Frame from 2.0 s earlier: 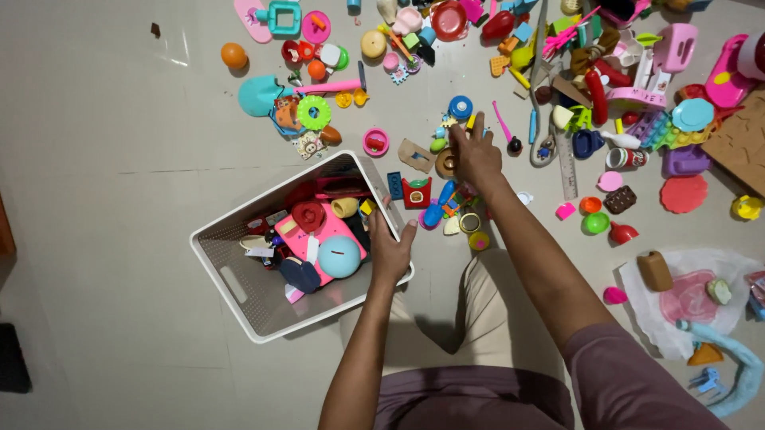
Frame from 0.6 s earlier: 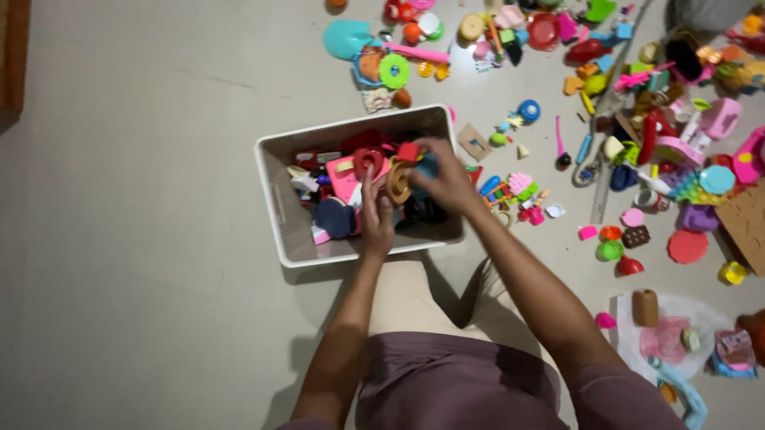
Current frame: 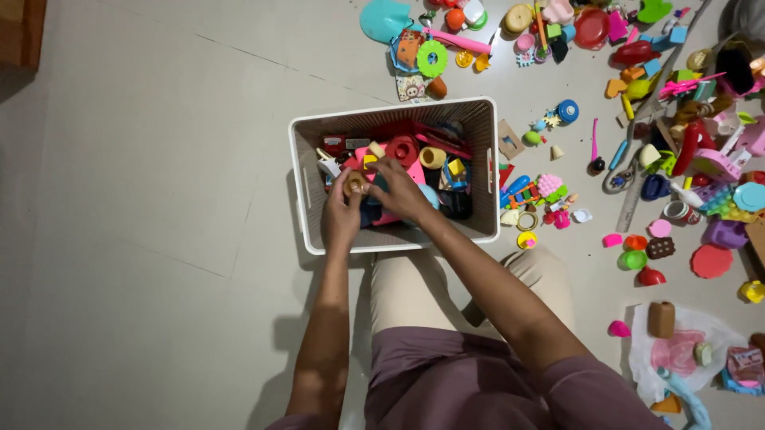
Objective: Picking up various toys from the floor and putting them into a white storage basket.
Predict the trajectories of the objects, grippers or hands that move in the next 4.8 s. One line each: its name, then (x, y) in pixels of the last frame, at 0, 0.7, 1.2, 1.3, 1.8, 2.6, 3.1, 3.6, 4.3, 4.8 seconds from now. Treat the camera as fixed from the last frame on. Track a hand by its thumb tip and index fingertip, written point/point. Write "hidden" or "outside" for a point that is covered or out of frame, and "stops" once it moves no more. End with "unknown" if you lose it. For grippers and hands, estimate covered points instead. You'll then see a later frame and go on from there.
round brown toy dish: (354, 185) (330, 179) stops
flat blue toy phone: (422, 177) (386, 185) stops
bunch of blue, orange and green toys: (526, 192) (526, 192) (526, 192) (525, 194) (514, 194) (549, 183) (477, 135) (366, 155) (353, 151) (358, 143)
left hand: (359, 185)/(348, 165) (434, 197)/(433, 182) (526, 204)/(529, 176) (527, 204)/(529, 179) (526, 202)/(526, 181) (525, 200)/(526, 180) (514, 204)/(507, 191) (399, 210)/(396, 200) (407, 207)/(399, 202) (423, 213)/(420, 200)
right hand: (364, 189)/(369, 166) (474, 165)/(474, 147) (540, 185)/(549, 164) (535, 202)/(540, 166) (526, 208)/(529, 181) (549, 200)/(561, 186) (480, 157)/(494, 127) (369, 160)/(382, 150) (380, 159)/(379, 141) (540, 188)/(537, 176)

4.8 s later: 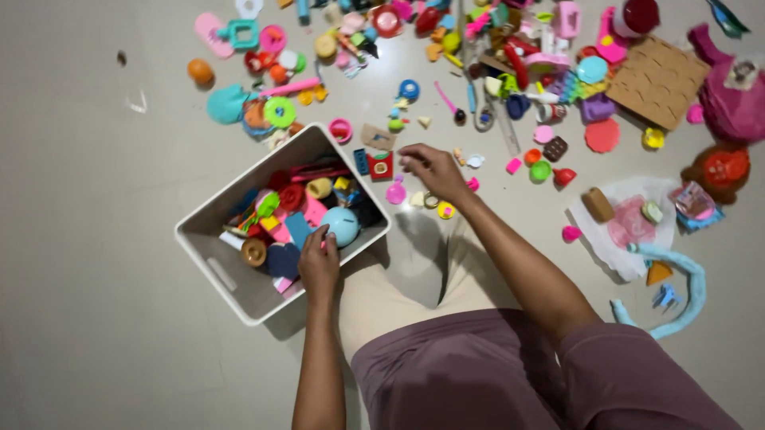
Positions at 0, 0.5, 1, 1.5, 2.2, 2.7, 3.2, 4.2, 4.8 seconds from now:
white storage basket: (283, 223) (291, 217) (298, 201) (295, 208) (285, 228) (289, 217) stops
pink and white toy mixer: (553, 42) (553, 42) (551, 40) (567, 45) (407, 130) (275, 226) (248, 236) (251, 243) (251, 243)
left hand: (334, 234)/(328, 225) (391, 197)/(368, 184) (388, 195)/(365, 181) (388, 198)/(364, 185) (391, 211)/(375, 197) (300, 277)/(295, 280) (292, 287)/(289, 295) (315, 263)/(312, 264) (346, 223)/(344, 227)
right hand: (407, 161)/(400, 152) (521, 100)/(525, 88) (524, 71)/(531, 37) (547, 78)/(553, 57) (413, 174)/(407, 154) (305, 252)/(290, 247) (271, 265)/(257, 260) (357, 175)/(351, 165) (373, 166)/(365, 143)

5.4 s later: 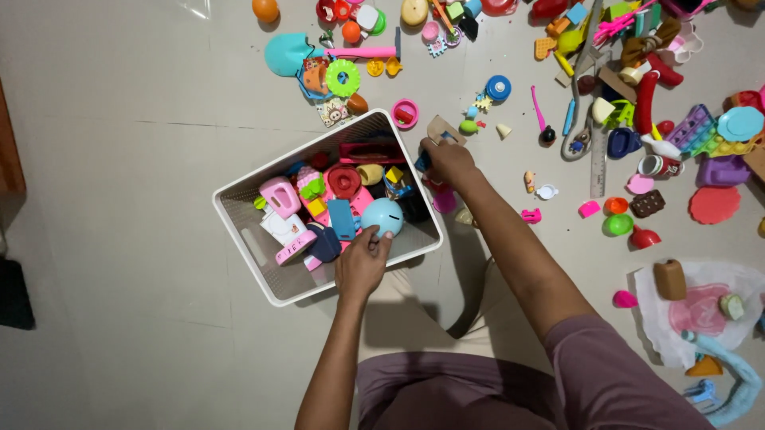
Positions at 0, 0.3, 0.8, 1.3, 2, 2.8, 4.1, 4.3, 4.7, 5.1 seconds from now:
red toy carton and dark blue brick: (428, 167) (435, 176) (440, 177) (465, 141) (340, 199) (328, 194) stops
right hand: (427, 177)/(425, 147) (433, 181)/(432, 158) (441, 179)/(440, 164) (462, 139)/(468, 123) (339, 196)/(331, 180) (473, 129)/(470, 119) (523, 120)/(527, 113) (529, 127)/(531, 120) (507, 131)/(520, 128) (516, 120)/(519, 115)

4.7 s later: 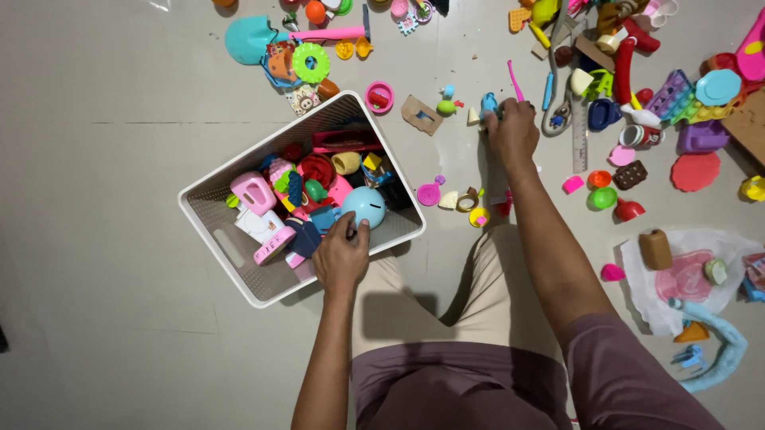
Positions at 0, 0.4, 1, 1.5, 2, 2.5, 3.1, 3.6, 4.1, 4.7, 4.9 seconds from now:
round blue toy lid: (473, 69) (473, 69) (473, 69) (473, 69) (473, 69) (473, 69) (474, 117) (474, 157) (350, 199) (338, 197) hidden
small light blue toy figure: (489, 105) (485, 99) (460, 103) (463, 98) (348, 210) hidden hidden hidden hidden hidden hidden
small green toy fruit: (446, 107) (446, 107) (446, 107) (446, 107) (446, 107) (446, 107) (464, 113) (480, 137) (346, 174) hidden hidden
left hand: (365, 222)/(352, 214) (365, 222)/(352, 214) (365, 222)/(353, 214) (363, 219)/(352, 212) (359, 224)/(348, 216) (361, 229)/(358, 229) (372, 224)/(361, 214) (372, 225)/(363, 211) (371, 226)/(359, 214) (359, 233)/(353, 224) (356, 242)/(351, 226)
right hand: (486, 114)/(500, 109) (495, 102)/(498, 96) (463, 116)/(465, 98) (481, 95)/(470, 101) (361, 207)/(347, 195) (405, 177)/(399, 166) (478, 152)/(452, 112) (472, 148)/(476, 127) (347, 185)/(338, 160) (346, 205)/(337, 184) (358, 224)/(349, 206)

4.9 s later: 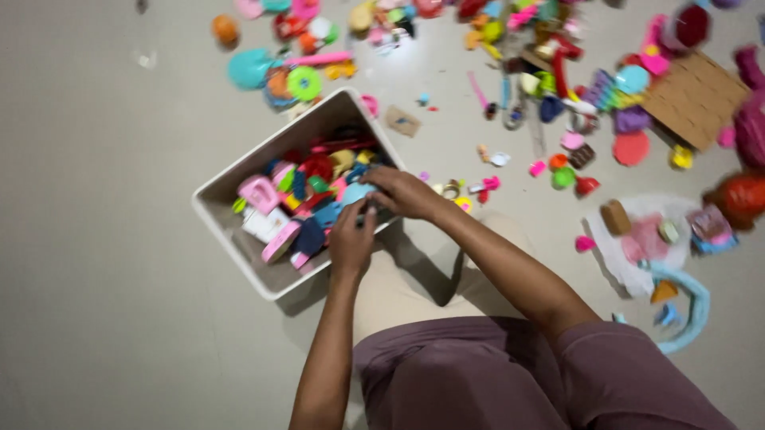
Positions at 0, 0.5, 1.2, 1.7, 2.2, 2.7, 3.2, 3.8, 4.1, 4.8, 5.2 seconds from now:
red toy sausage with green piece: (559, 74) (559, 74) (559, 74) (567, 79) (552, 103) (509, 150) (469, 174) (355, 205) (353, 198) stops
clear plastic ruler: (533, 122) (533, 122) (533, 122) (533, 122) (533, 122) (525, 86) (521, 88) (491, 54) (470, 85) (402, 141) (362, 227)
left hand: (371, 210)/(365, 198) (487, 211)/(491, 200) (544, 104)/(543, 75) (554, 90)/(568, 50) (544, 113)/(544, 89) (502, 156)/(499, 136) (467, 183)/(457, 159) (357, 211)/(337, 202) (364, 211)/(335, 199) (427, 278)/(420, 255) (437, 311)/(434, 277)
right hand: (371, 197)/(361, 181) (523, 176)/(522, 169) (520, 179)/(526, 169) (528, 172)/(535, 163) (531, 169)/(540, 166) (535, 136)/(542, 134) (531, 134)/(525, 137) (483, 168)/(478, 155) (463, 205)/(461, 174) (453, 294)/(434, 255) (465, 313)/(460, 276)

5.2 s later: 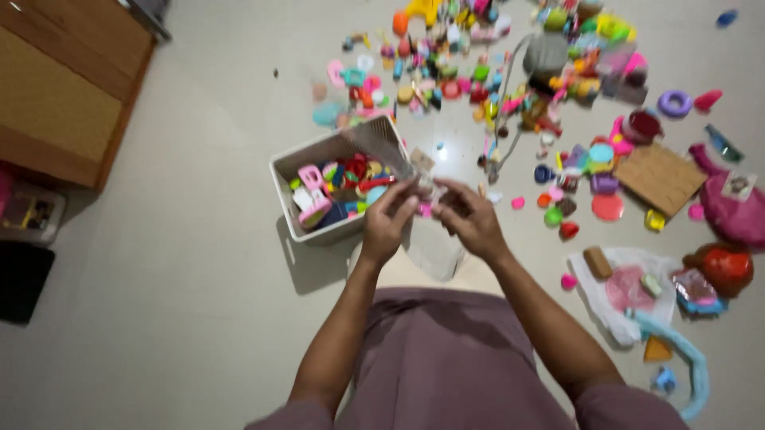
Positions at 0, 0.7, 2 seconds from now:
clear plastic ruler: (377, 137) (422, 249) (437, 150)
left hand: (415, 200)/(417, 180) (323, 233)/(327, 229) (301, 219)/(285, 200)
right hand: (435, 212)/(434, 183) (503, 270)/(494, 251) (468, 199)/(466, 174)

